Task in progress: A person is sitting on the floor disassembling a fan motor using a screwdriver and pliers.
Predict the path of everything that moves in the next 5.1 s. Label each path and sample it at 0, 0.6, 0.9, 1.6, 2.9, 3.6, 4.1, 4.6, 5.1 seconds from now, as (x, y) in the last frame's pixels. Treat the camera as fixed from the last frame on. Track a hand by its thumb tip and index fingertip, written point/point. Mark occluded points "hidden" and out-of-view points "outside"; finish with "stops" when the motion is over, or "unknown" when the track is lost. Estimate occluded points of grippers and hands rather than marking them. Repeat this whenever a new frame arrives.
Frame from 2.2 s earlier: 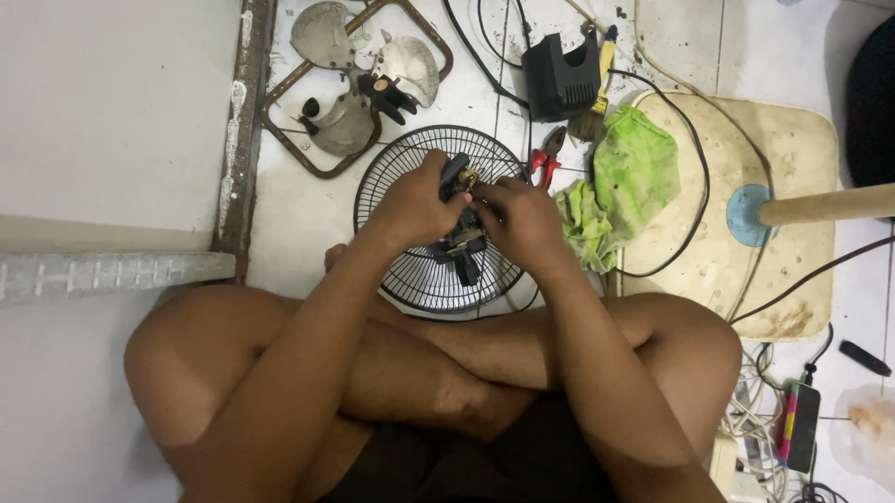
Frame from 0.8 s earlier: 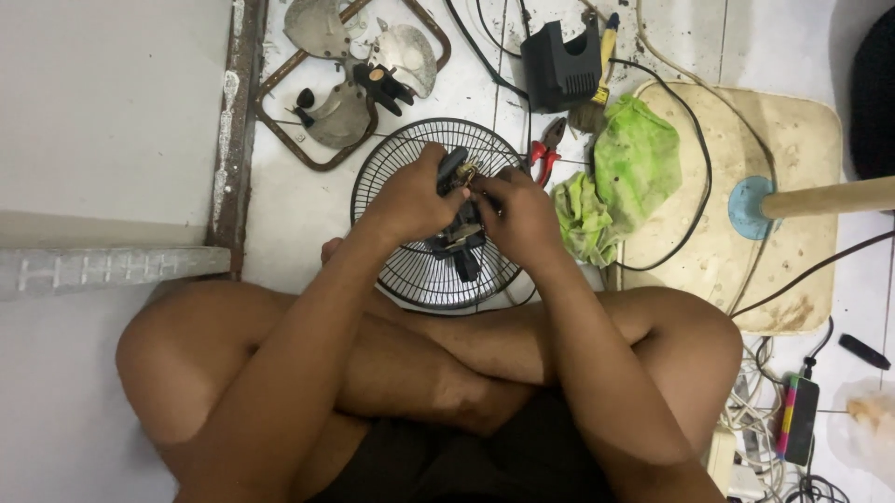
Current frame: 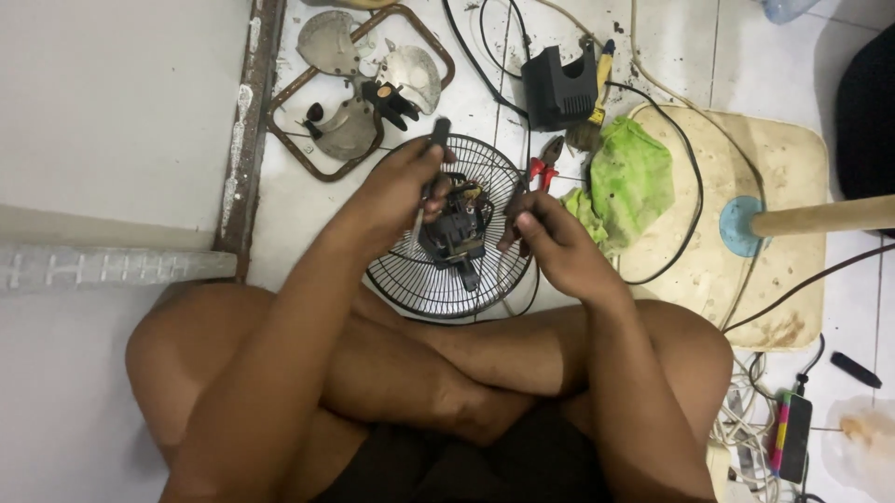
black-handled screwdriver: (431, 168) (450, 166) (453, 170) (411, 160) (336, 205) stops
small black capacitor with wires: hidden hidden hidden hidden hidden (512, 187) (492, 196) (501, 191) (545, 175)
left hand: (432, 148)/(452, 155) (457, 164)/(460, 154) (465, 164)/(466, 171) (423, 158)/(432, 163) (497, 203)/(501, 197) (277, 157)/(272, 158) (295, 153)/(292, 150) (462, 233)/(456, 195) (454, 242)/(450, 199)
right hand: (523, 216)/(508, 222) (514, 216)/(502, 211) (493, 229)/(500, 220) (498, 210)/(496, 202) (516, 193)/(503, 203) (511, 193)/(506, 185) (494, 198)/(489, 196) (494, 188)/(490, 179) (570, 169)/(565, 157)

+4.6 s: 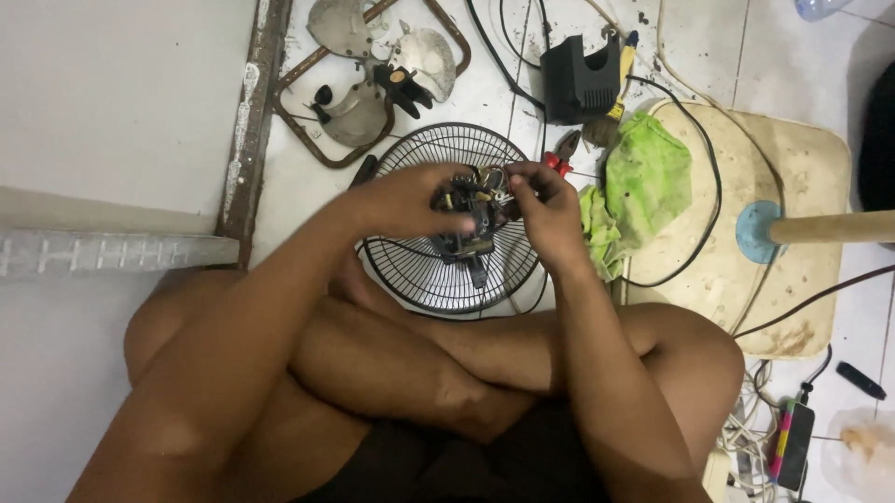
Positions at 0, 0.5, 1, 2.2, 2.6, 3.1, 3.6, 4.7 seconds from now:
fan motor with black wire guard: (461, 221) (465, 221) (463, 222) (461, 227) (459, 223) (460, 223) (472, 210) (512, 242)
small black capacitor with wires: (517, 182) (565, 166) (569, 165) (515, 176) (506, 184) (517, 187) hidden hidden
left hand: (478, 222)/(472, 182) (467, 232)/(465, 187) (464, 220)/(471, 188) (458, 193)/(471, 176) (461, 179)/(475, 173) (460, 170)/(458, 167) (506, 239)/(463, 173) (478, 250)/(517, 206)
right hand: (511, 178)/(507, 168) (591, 162)/(587, 149) (600, 166)/(598, 154) (507, 201)/(520, 166) (498, 200)/(504, 170) (504, 195)/(517, 170) (502, 183)/(502, 191) (521, 299)/(536, 245)

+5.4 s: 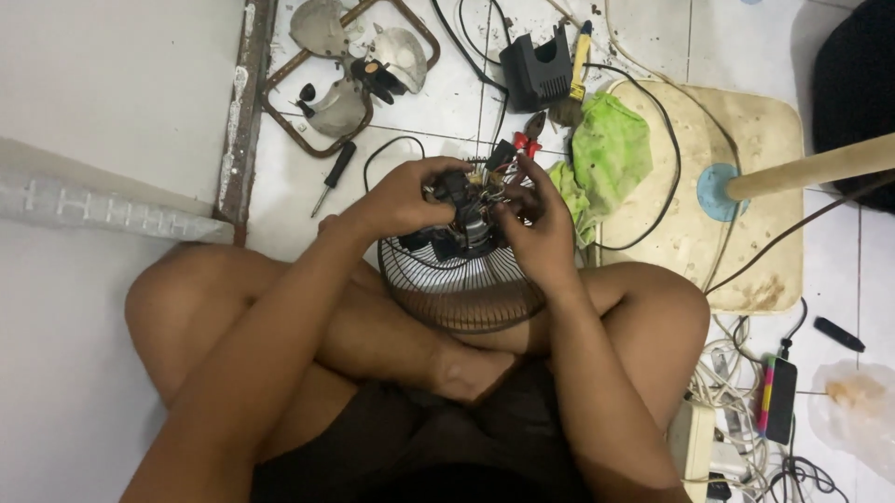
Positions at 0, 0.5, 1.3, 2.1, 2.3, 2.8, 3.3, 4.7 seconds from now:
left hand: (447, 216)/(470, 174) (469, 229)/(470, 164) (465, 227)/(462, 168) (464, 234)/(460, 170) (457, 230)/(457, 171) (447, 203)/(453, 169) (454, 206)/(456, 166) (428, 230)/(418, 216)
right hand: (501, 210)/(524, 158) (492, 206)/(509, 173) (497, 208)/(508, 182) (491, 208)/(502, 181) (489, 206)/(499, 181) (487, 208)/(495, 175) (491, 212)/(499, 181) (497, 203)/(503, 196)

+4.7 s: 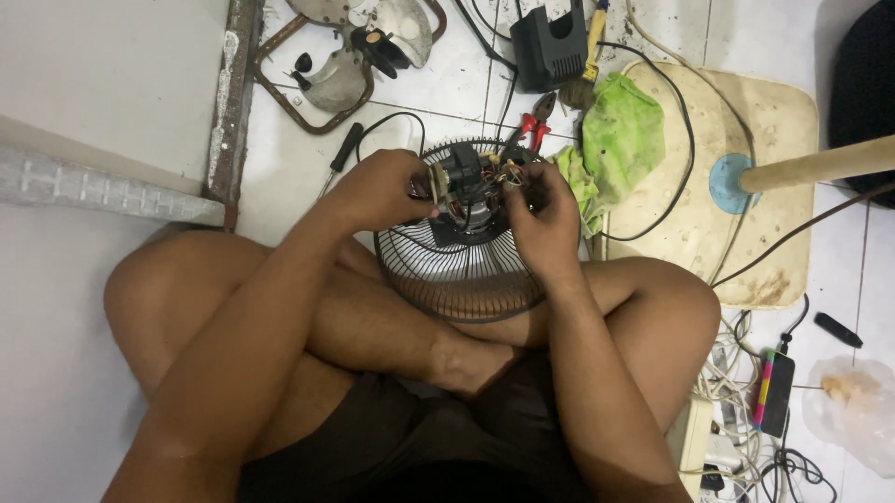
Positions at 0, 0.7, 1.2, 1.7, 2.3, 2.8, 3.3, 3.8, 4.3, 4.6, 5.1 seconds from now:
black-handled screwdriver: (341, 156) (341, 156) (341, 156) (341, 156) (341, 156) (341, 156) (341, 156) (341, 156) (336, 164) (322, 148) (427, 162)
fan motor with black wire guard: (467, 210) (471, 209) (471, 216) (467, 215) (458, 214) (441, 204) (446, 206) (428, 205) (438, 202) (426, 205) (450, 209)
left hand: (432, 211)/(422, 194) (433, 219)/(434, 186) (448, 259)/(451, 246) (407, 237)/(425, 210) (419, 220)/(423, 207) (405, 213)/(409, 194) (405, 203)/(409, 192) (424, 203)/(416, 193) (415, 207)/(422, 193) (411, 204)/(411, 198) (420, 215)/(409, 200)
right hand: (509, 185)/(515, 177) (541, 199)/(542, 203) (501, 218)/(493, 201) (495, 248)/(491, 233) (469, 252)/(463, 202) (460, 230)/(446, 204) (462, 245)/(450, 212) (406, 177)/(400, 148) (343, 141)/(332, 148) (331, 147)/(321, 138) (427, 166)/(435, 156)

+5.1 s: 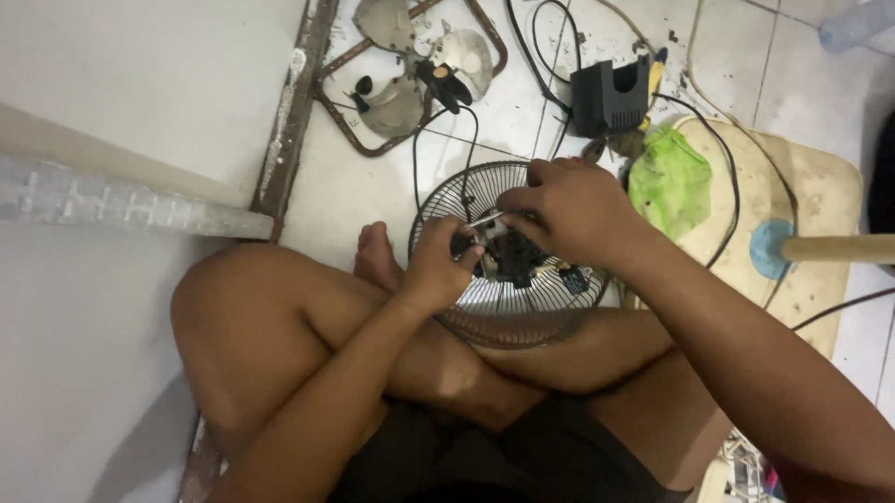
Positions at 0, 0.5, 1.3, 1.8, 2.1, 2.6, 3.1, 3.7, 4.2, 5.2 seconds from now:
black-handled screwdriver: (503, 212) (515, 228) (530, 225) (531, 226) (530, 224) (528, 224) (532, 227) stops
right hand: (509, 219)/(514, 209) (527, 239)/(525, 224) (539, 236)/(540, 215) (535, 231)/(543, 224) (537, 232)/(545, 223) (539, 226)/(547, 229) (544, 233)/(544, 226) (538, 228)/(553, 237) (531, 245)/(542, 225) (540, 230)/(552, 245)

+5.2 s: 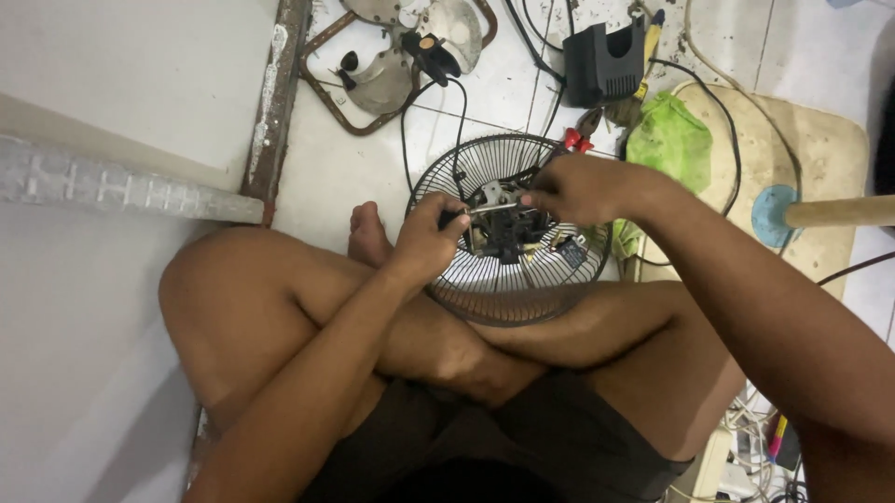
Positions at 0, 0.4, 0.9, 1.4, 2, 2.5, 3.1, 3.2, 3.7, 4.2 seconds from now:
right hand: (531, 201)/(545, 218) (520, 215)/(531, 199) (531, 213)/(534, 197) (524, 194)/(543, 203) (515, 191)/(539, 211) (526, 214)/(529, 194) (527, 217)/(531, 191) (523, 216)/(530, 193) (527, 214)/(532, 191) (530, 209)/(536, 190)

